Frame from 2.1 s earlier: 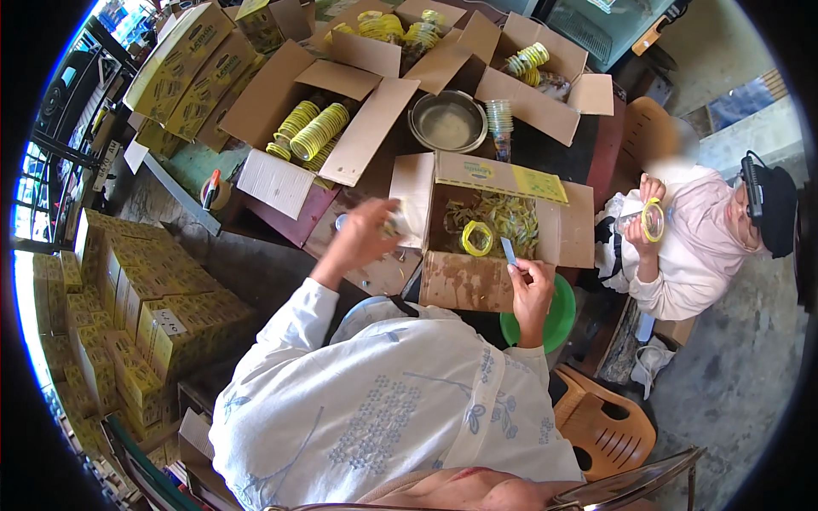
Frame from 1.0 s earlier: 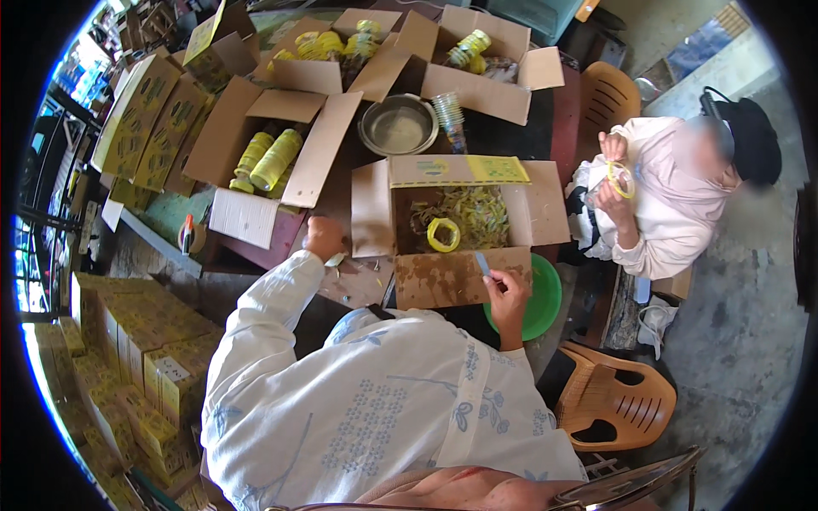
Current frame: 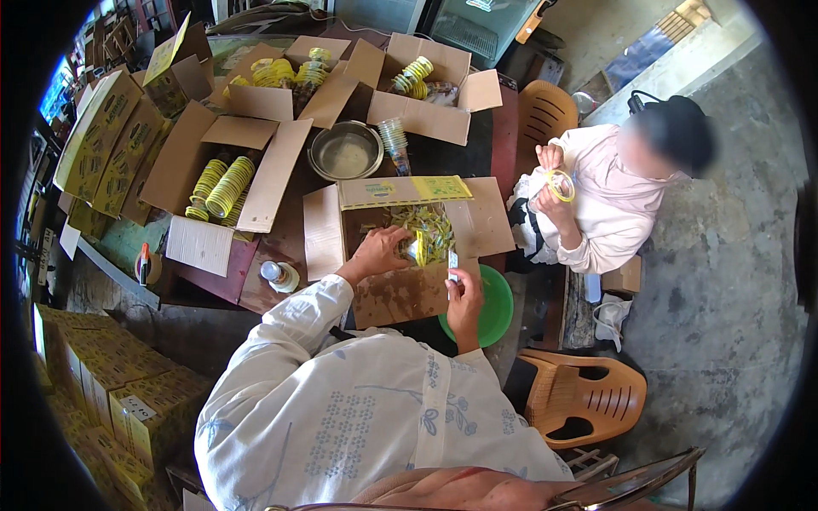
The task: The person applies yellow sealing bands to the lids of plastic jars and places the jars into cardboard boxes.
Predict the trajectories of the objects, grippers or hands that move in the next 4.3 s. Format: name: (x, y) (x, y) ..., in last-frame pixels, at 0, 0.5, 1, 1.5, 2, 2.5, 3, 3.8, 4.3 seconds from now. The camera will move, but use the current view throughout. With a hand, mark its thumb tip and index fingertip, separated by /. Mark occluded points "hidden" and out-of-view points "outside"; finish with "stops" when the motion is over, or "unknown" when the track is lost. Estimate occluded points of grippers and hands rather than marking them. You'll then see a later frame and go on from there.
clear plastic cup with yellow rim: (412, 248) (405, 259) (419, 266) (424, 266) (460, 275) (419, 273) (407, 259) (405, 259) (399, 259)
small knife: (452, 264) (443, 259) (434, 267) (438, 261) (492, 266) (436, 264) (443, 269) (421, 275) (418, 276)
small bottle with blue cap: hidden hidden hidden hidden (383, 245) (359, 234) stops
left hand: (405, 264)/(408, 236) (395, 275)/(403, 244) (407, 288)/(415, 254) (408, 287)/(416, 256) (383, 274)/(385, 235) (415, 295)/(414, 259) (404, 285)/(402, 247) (402, 279)/(403, 244) (394, 273)/(392, 248)
right hand: (445, 280)/(451, 274) (437, 274)/(441, 272) (427, 278)/(436, 273) (432, 280)/(441, 274) (484, 283)/(492, 280) (428, 286)/(437, 281) (451, 282)/(456, 274) (438, 290)/(432, 278) (428, 290)/(423, 277)

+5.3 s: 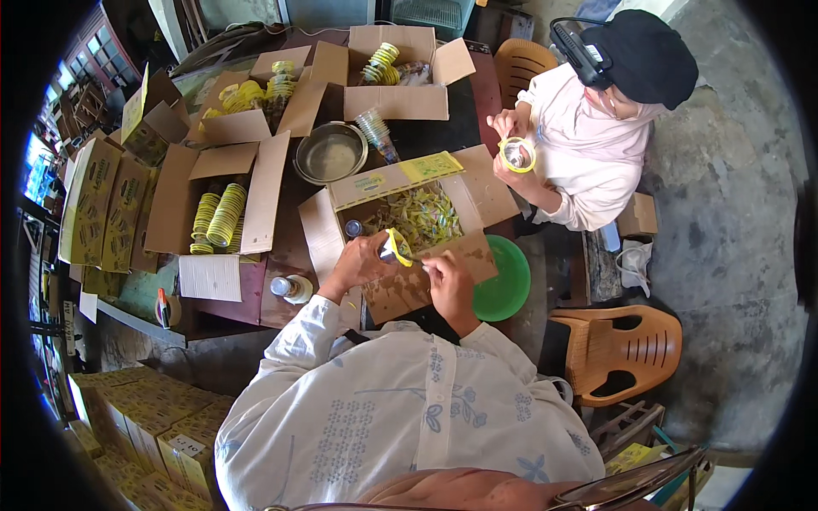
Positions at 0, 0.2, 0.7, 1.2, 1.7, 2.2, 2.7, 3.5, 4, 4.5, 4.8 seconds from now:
left hand: (396, 266)/(389, 245) (395, 270)/(393, 245) (397, 271)/(389, 249) (403, 273)/(394, 249) (409, 272)/(404, 255) (404, 266)/(402, 251) (406, 263)/(394, 232) (407, 270)/(403, 259) (405, 264)/(395, 237) (414, 274)/(406, 259) (409, 269)/(395, 247)
right hand: (428, 270)/(426, 264) (430, 275)/(422, 267) (430, 272)/(425, 268) (432, 268)/(427, 266) (427, 258)/(428, 252) (428, 253)/(425, 250) (430, 256)/(427, 252) (429, 265)/(425, 261) stops

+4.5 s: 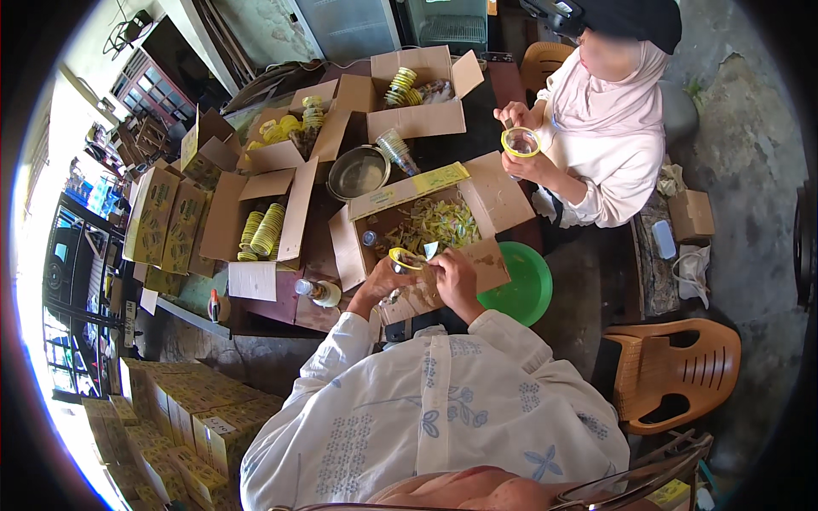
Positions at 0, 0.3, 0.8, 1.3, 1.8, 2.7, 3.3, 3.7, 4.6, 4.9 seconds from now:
left hand: (420, 279)/(417, 265) (417, 275)/(407, 255) (413, 272)/(406, 246) (413, 278)/(412, 254) (413, 283)/(418, 262) (418, 268)/(400, 249) (418, 275)/(417, 259) (412, 270)/(401, 251) (415, 269)/(414, 257) (416, 268)/(413, 247)

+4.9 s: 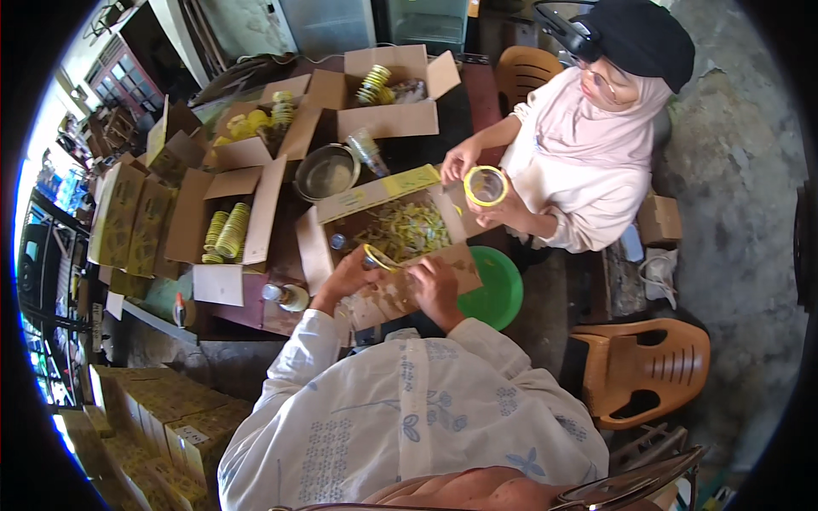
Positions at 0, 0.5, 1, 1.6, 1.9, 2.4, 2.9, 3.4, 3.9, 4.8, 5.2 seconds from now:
clear plastic cup with yellow rim: (377, 259) (379, 261) (383, 265) (383, 262) (382, 267) (383, 265) (376, 258) (371, 258) (396, 276) (363, 278) (363, 258)
left hand: (387, 273)/(384, 250) (382, 277)/(380, 254) (392, 280)/(389, 264) (390, 276)/(381, 254) (389, 281)/(390, 269) (387, 280)/(387, 264) (384, 268)/(382, 257) (379, 274)/(369, 250) (399, 293)/(390, 264) (362, 301)/(368, 278) (373, 289)/(366, 249)
right hand: (416, 277)/(412, 272) (410, 271)/(411, 267) (418, 276)/(411, 272) (419, 277)/(414, 272) (416, 279)/(410, 274) (413, 275)/(412, 270) (410, 263)/(407, 259) (412, 284)/(417, 277) (410, 275)/(412, 267) (417, 238)/(416, 234) (420, 226)/(420, 220)

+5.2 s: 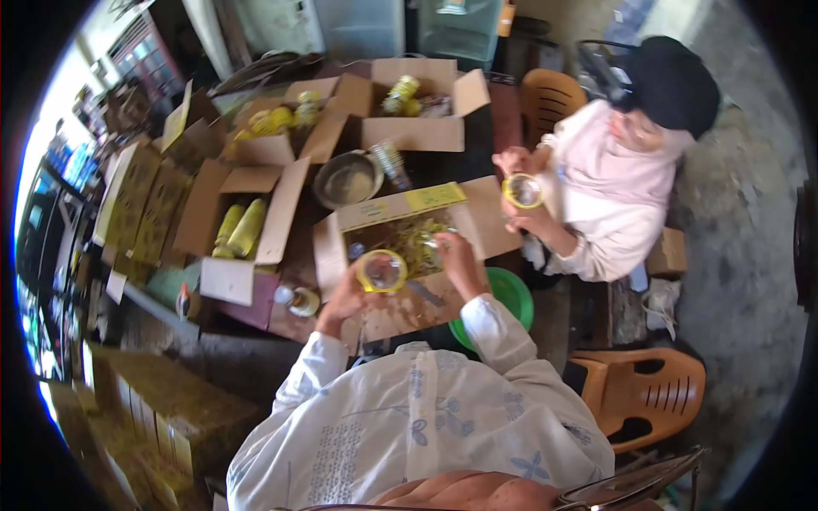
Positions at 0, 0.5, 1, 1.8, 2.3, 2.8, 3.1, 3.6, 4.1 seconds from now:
clear plastic cup with yellow rim: (381, 271) (349, 242) (414, 280) (413, 282) (412, 283) (413, 279) (413, 284) (393, 273) (389, 280)
left hand: (389, 302)/(385, 262) (371, 253)/(343, 224) (418, 305)/(407, 254) (419, 298)/(407, 269) (424, 297)/(408, 263) (426, 294)/(413, 265) (425, 297)/(410, 263) (400, 292)/(379, 252) (399, 290)/(385, 274)
right hand: (436, 242)/(437, 236) (394, 262)/(396, 247) (425, 294)/(430, 283) (437, 283)/(440, 280) (435, 288)/(436, 283) (434, 288)/(437, 287) (437, 283)/(439, 283) (422, 300)/(431, 289) (419, 299)/(425, 293)

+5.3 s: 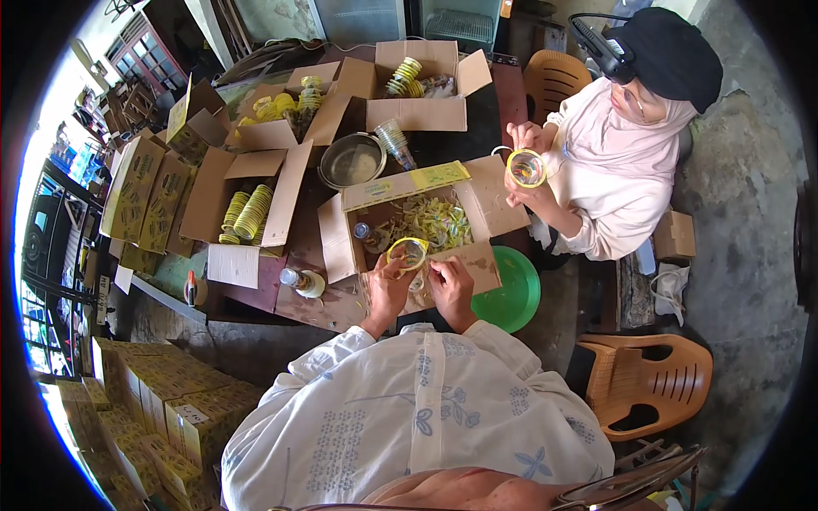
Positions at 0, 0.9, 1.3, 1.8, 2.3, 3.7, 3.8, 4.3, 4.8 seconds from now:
small knife: (427, 266) (437, 254) (434, 253) (441, 239) (428, 259) (429, 264) (434, 262) (433, 262) (443, 245)
right hand: (431, 271)/(433, 265) (444, 262)/(444, 255) (435, 260)/(435, 255) (448, 256)/(449, 249) (434, 269)/(433, 263) (436, 271)/(435, 265) (438, 269)/(437, 264) (434, 270)/(435, 265) (445, 261)/(451, 258)

